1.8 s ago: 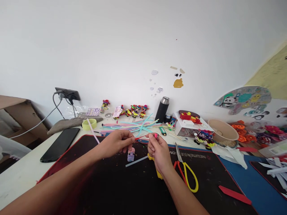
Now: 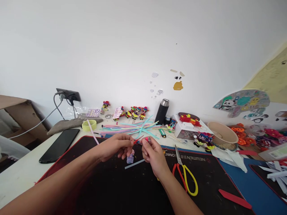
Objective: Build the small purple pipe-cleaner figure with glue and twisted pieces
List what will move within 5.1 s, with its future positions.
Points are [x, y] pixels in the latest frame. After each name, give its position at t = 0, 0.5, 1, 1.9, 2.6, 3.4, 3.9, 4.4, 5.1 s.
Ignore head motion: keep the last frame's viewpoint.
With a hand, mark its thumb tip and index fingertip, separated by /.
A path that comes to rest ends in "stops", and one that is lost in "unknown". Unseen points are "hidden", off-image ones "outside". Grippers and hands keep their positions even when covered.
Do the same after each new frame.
thin red pipe-cleaner piece: [139, 140] [141, 144] [139, 139] [138, 143] [138, 145] [138, 146] [137, 147] [137, 147] [138, 139]
small pink lighter: [148, 140] [152, 139] [149, 139] [144, 146] [144, 147] [144, 149] [142, 150] [142, 150] [144, 144]
left hand: [137, 145]/[132, 148] [142, 149]/[136, 152] [139, 141]/[133, 149] [140, 144]/[134, 151] [141, 146]/[135, 152] [140, 147]/[135, 154] [138, 147]/[135, 153] [138, 148]/[135, 154] [138, 142]/[132, 148]
right hand: [143, 138]/[142, 144] [146, 137]/[147, 144] [145, 137]/[144, 144] [138, 144]/[139, 154] [139, 147]/[139, 155] [138, 147]/[139, 156] [136, 149]/[138, 157] [136, 149]/[138, 157] [138, 143]/[139, 150]

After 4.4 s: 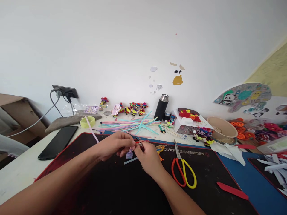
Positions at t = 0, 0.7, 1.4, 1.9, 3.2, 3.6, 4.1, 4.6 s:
thin red pipe-cleaner piece: [135, 143] [137, 135] [139, 137] [138, 134] [139, 136] [137, 137] [138, 139] [138, 139]
small pink lighter: [141, 145] [143, 139] [151, 135] [152, 134] [151, 135] stops
left hand: [137, 144]/[133, 150] [136, 137]/[130, 144] [137, 137]/[131, 145] [135, 136]/[132, 142] [136, 137]/[130, 142] [136, 134]/[126, 144] [136, 140]/[132, 143] [136, 140]/[132, 144]
right hand: [135, 144]/[137, 152] [136, 139]/[138, 145] [144, 132]/[146, 139] [147, 130]/[144, 136] [144, 132]/[145, 138] [144, 133]/[145, 141] stops

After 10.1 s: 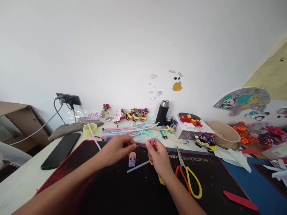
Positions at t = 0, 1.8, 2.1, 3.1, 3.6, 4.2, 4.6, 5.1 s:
left hand: [138, 146]/[133, 152] [137, 147]/[131, 155] [137, 148]/[130, 155] [136, 145]/[128, 153] [136, 145]/[129, 153] [136, 144]/[127, 152] [136, 145]/[133, 150] [136, 145]/[131, 152]

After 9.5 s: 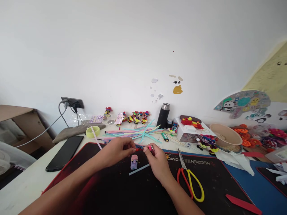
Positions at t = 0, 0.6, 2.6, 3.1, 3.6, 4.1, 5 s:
thin red pipe-cleaner piece: [139, 149] [139, 149] [141, 147] [140, 148] [139, 144] [138, 144] [139, 146]
left hand: [136, 150]/[134, 152] [135, 151]/[132, 153] [135, 148]/[131, 153] [136, 149]/[133, 154] [135, 144]/[132, 147] [135, 141]/[133, 144] [136, 145]/[135, 147]

